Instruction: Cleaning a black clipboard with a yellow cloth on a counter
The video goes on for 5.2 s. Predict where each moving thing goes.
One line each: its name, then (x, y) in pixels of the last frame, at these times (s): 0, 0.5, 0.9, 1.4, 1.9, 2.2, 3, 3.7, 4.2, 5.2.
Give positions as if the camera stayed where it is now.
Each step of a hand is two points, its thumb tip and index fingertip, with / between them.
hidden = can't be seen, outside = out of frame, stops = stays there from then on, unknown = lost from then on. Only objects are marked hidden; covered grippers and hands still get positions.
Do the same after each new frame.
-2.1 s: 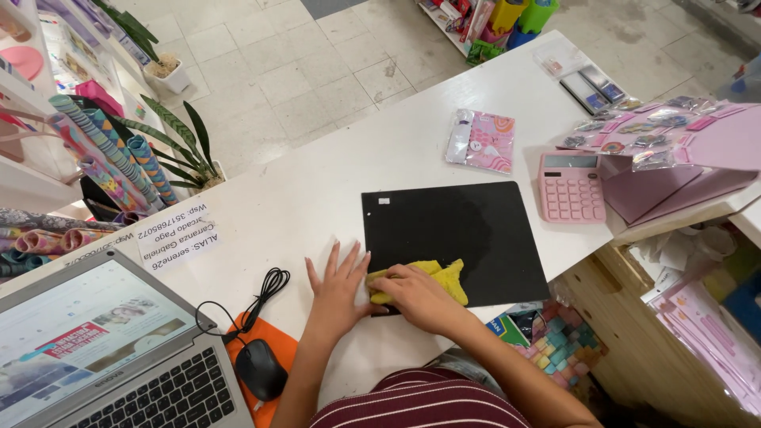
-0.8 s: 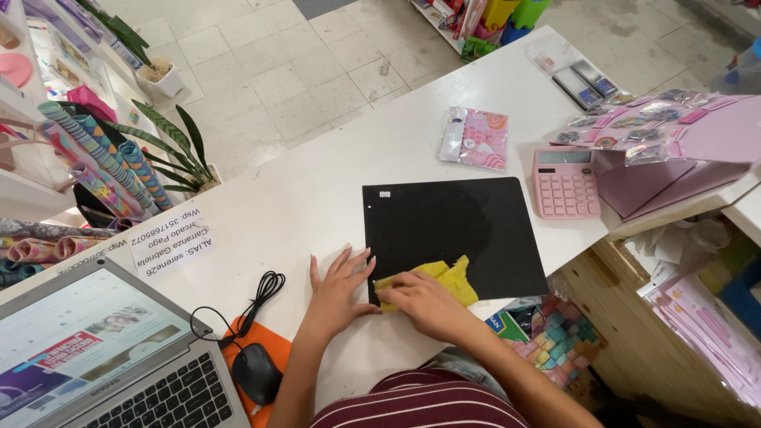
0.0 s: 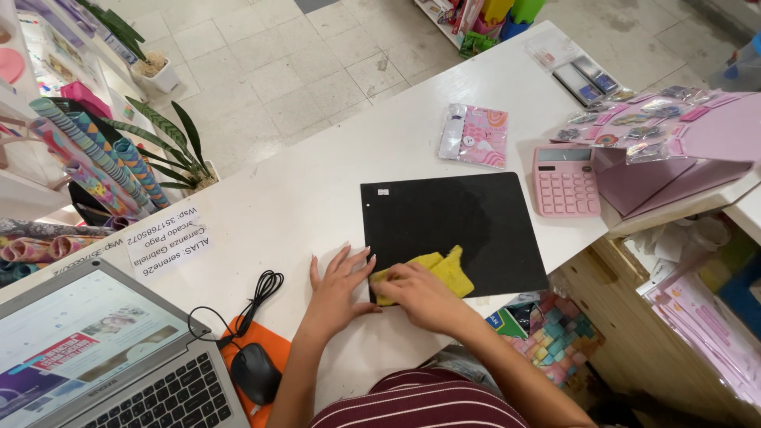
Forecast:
yellow cloth: (428, 277) (423, 281) (430, 286) (444, 278) (444, 280) (445, 284) (441, 285) stops
right hand: (392, 295)/(382, 297) (393, 305)/(383, 307) (398, 307)/(387, 310) (415, 295)/(402, 293) (412, 293)/(399, 291) (412, 300)/(401, 300) (413, 305)/(399, 303) (405, 297)/(391, 299) stops

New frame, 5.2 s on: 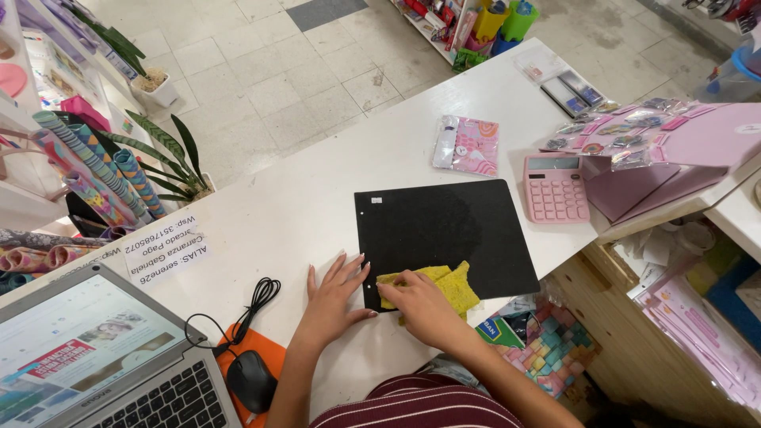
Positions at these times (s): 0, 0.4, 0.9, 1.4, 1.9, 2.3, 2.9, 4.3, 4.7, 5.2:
black clipboard: (444, 245) (443, 245) (444, 245) (443, 244) (444, 245) (441, 246) (439, 246) (424, 249) (422, 249) (417, 251)
yellow cloth: (432, 291) (432, 291) (432, 291) (432, 291) (457, 288) (432, 294) (441, 291) (417, 308) (453, 298) (403, 301)
left hand: (377, 315)/(372, 267) (378, 316)/(371, 267) (377, 314)/(371, 267) (378, 315)/(371, 266) (381, 317)/(372, 267) (380, 312)/(369, 262) (382, 305)/(365, 264) (380, 311)/(370, 258) (385, 307)/(368, 253) (374, 310)/(359, 249)
right hand: (404, 303)/(385, 302) (403, 302)/(384, 300) (402, 301)/(385, 301) (400, 301)/(384, 300) (429, 284)/(412, 274) (400, 303)/(379, 294) (393, 294)/(389, 278) (378, 306)/(370, 294) (415, 294)/(409, 280) (361, 299)/(356, 297)

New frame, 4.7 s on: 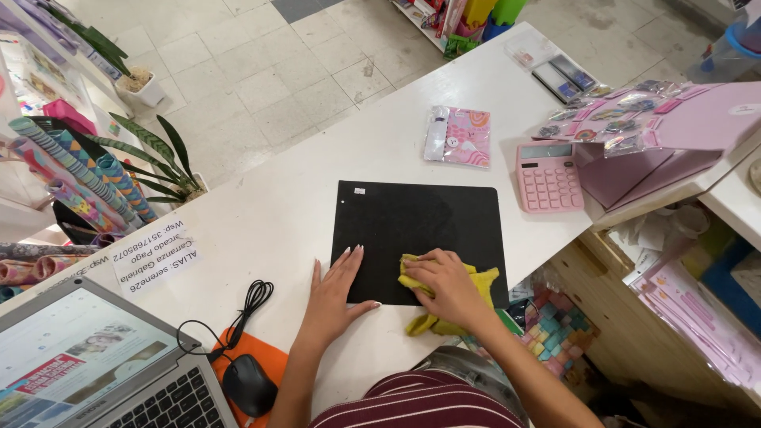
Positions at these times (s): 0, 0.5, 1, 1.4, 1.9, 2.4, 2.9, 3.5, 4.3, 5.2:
black clipboard: (417, 244) (413, 246) (411, 244) (404, 246) (405, 245) (407, 239) (408, 235) (406, 233) (408, 234) (418, 242)
yellow cloth: (451, 291) (400, 297) (466, 283) (429, 302) (432, 288) (432, 297) (439, 279) (436, 271) (441, 281) (431, 250)
left hand: (382, 303)/(363, 250) (372, 307)/(354, 246) (381, 302)/(354, 248) (377, 301)/(351, 250) (377, 298)/(350, 251) (388, 293)/(381, 238) (399, 297)/(366, 232) (398, 294)/(366, 235) (399, 295)/(366, 236) (382, 298)/(346, 241)
right hand: (412, 289)/(406, 275) (358, 297)/(353, 295) (433, 260)/(428, 250) (389, 291)/(382, 283) (385, 304)/(374, 289) (390, 302)/(379, 289) (402, 289)/(395, 276) (402, 257)/(398, 252) (402, 274)/(398, 269) (396, 224)/(390, 219)

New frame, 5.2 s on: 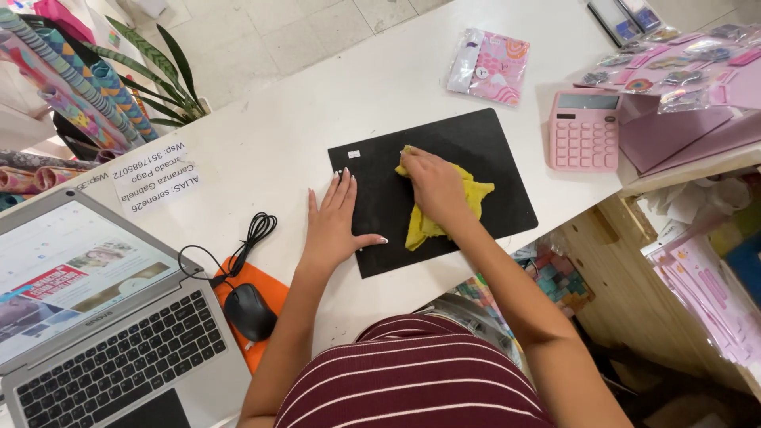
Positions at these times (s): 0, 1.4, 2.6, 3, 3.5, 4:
black clipboard: (430, 190) (431, 192) (430, 195) (431, 199) (414, 203) (436, 187)
yellow cloth: (442, 200) (420, 186) (424, 210) (463, 199) (431, 221) (446, 224)
left hand: (386, 244)/(354, 181) (392, 244)/(354, 187) (388, 243)/(351, 182) (387, 243)/(353, 182) (397, 277)/(380, 200) (376, 208)/(374, 178)
right hand: (408, 168)/(403, 162) (379, 163)/(375, 158) (376, 211)/(375, 209) (425, 178)/(421, 159) (402, 194)/(398, 178) (412, 208)/(403, 186)

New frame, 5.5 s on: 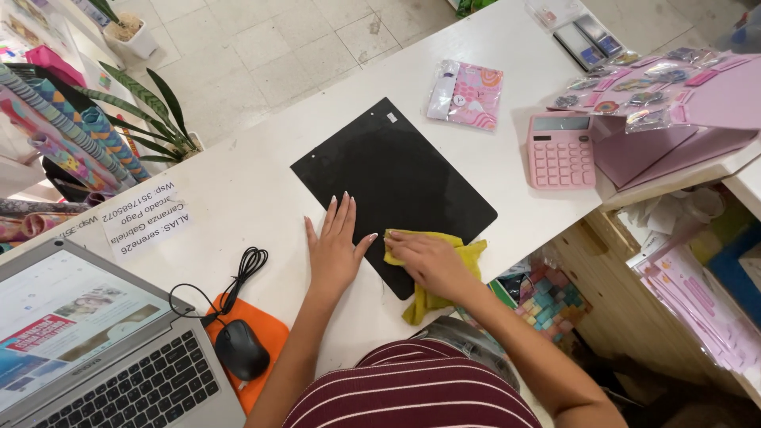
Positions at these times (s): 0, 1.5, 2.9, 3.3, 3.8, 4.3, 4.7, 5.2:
yellow cloth: (435, 267) (411, 261) (393, 239) (422, 252) (434, 281) (426, 293) (424, 288) (450, 276)
left hand: (375, 233)/(353, 200) (379, 269)/(347, 211) (378, 272)/(332, 197) (382, 271)/(339, 199) (375, 252)/(348, 208) (358, 239)/(349, 210) (357, 240)/(349, 210) (371, 244)/(347, 208)
right hand: (398, 259)/(391, 253) (375, 252)/(367, 245) (356, 236)/(345, 235) (392, 236)/(382, 220) (396, 272)/(388, 267) (386, 300)/(383, 304) (379, 295)/(378, 295) (419, 254)/(410, 244)

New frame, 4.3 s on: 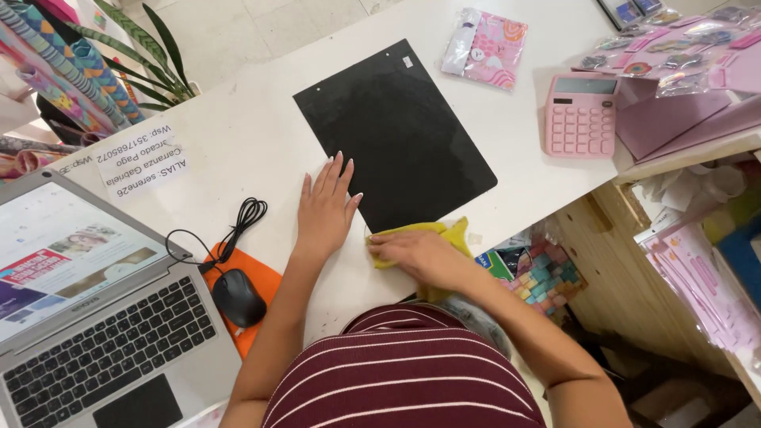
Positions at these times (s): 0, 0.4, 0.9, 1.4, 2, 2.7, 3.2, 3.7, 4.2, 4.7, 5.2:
black clipboard: (396, 141) (396, 144) (393, 139) (361, 141) (362, 142) (360, 140) (362, 141) (362, 145) (359, 148) stops
yellow cloth: (426, 251) (424, 247) (451, 238) (432, 232) (439, 260) (443, 208) (434, 218) (430, 218) (443, 201) (436, 199) (417, 207)
left hand: (359, 194)/(352, 164) (358, 195)/(351, 164) (373, 199)/(349, 161) (388, 207)/(374, 161) (376, 209)/(358, 161) (374, 213)/(372, 174) (372, 214)/(372, 176) (374, 222)/(374, 181) (378, 227)/(376, 185) (379, 231)/(376, 186) (373, 238)/(322, 168)
right hand: (385, 256)/(381, 260) (377, 250)/(376, 251) (421, 214)/(413, 203) (390, 227)/(382, 213) (399, 250)/(396, 246) (414, 187)/(403, 169) (398, 205)/(389, 197) (401, 195)/(386, 182) (422, 166)/(421, 145) (411, 170)/(411, 159) (381, 198)/(365, 179)

